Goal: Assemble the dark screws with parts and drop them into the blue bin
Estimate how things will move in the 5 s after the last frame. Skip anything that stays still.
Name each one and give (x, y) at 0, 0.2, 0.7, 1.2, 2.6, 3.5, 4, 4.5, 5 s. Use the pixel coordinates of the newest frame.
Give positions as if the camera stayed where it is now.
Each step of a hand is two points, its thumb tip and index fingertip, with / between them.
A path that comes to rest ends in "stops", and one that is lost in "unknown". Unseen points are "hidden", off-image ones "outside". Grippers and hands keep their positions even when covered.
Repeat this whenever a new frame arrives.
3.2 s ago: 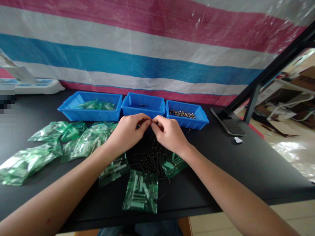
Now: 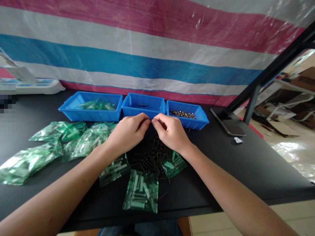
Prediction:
left hand: (149, 120)/(150, 125) (149, 121)/(151, 119) (149, 120)/(147, 127) (150, 120)/(150, 117) (149, 123)/(150, 126) stops
right hand: (153, 120)/(152, 126) (154, 120)/(156, 130) (153, 121)/(152, 122) (155, 120)/(148, 120) (154, 119)/(153, 125) (156, 119)/(152, 123) stops

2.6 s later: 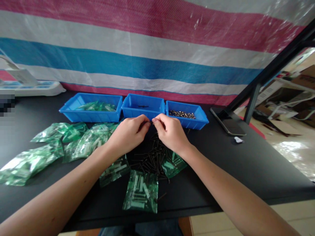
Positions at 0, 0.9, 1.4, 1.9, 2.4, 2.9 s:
dark screw with small metal nut: (151, 122) (151, 121) (151, 122) (151, 122) (151, 122) (163, 121)
left hand: (149, 123)/(149, 126) (148, 123)/(148, 126) (149, 123)/(149, 125) (149, 123)/(148, 127) (149, 123)/(150, 127) (156, 129)/(156, 130)
right hand: (153, 120)/(153, 126) (155, 119)/(152, 123) (153, 120)/(152, 125) (155, 122)/(151, 123) (154, 121)/(151, 123) (167, 111)/(165, 113)

